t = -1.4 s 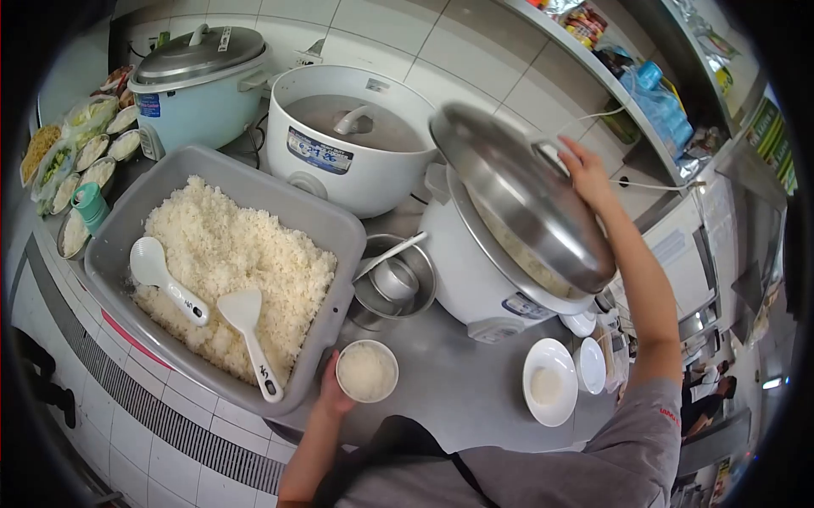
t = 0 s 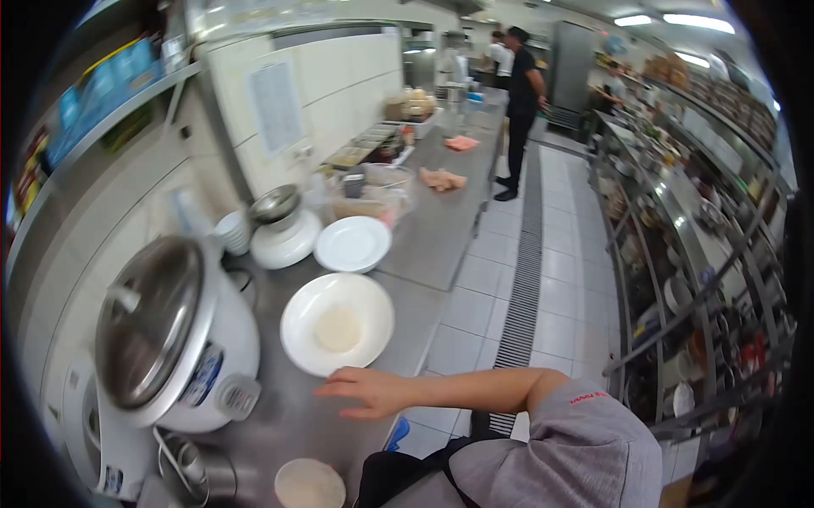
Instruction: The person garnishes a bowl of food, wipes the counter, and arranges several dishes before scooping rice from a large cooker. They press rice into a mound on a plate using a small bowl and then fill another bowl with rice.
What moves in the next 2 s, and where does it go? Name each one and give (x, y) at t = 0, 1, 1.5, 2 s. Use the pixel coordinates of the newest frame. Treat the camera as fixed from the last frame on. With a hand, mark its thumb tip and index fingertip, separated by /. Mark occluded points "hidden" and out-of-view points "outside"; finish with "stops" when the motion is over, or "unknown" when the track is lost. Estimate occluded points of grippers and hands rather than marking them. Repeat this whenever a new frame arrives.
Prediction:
small white bowl of rice: (309, 485) (512, 218) (460, 181) (427, 169)
left hand: (270, 443)/(289, 419) (496, 194)/(500, 198) (453, 166)/(451, 162) (439, 188)/(433, 186)
right hand: (347, 420)/(318, 400) (521, 214)/(527, 184) (472, 175)/(469, 151) (452, 145)/(445, 141)

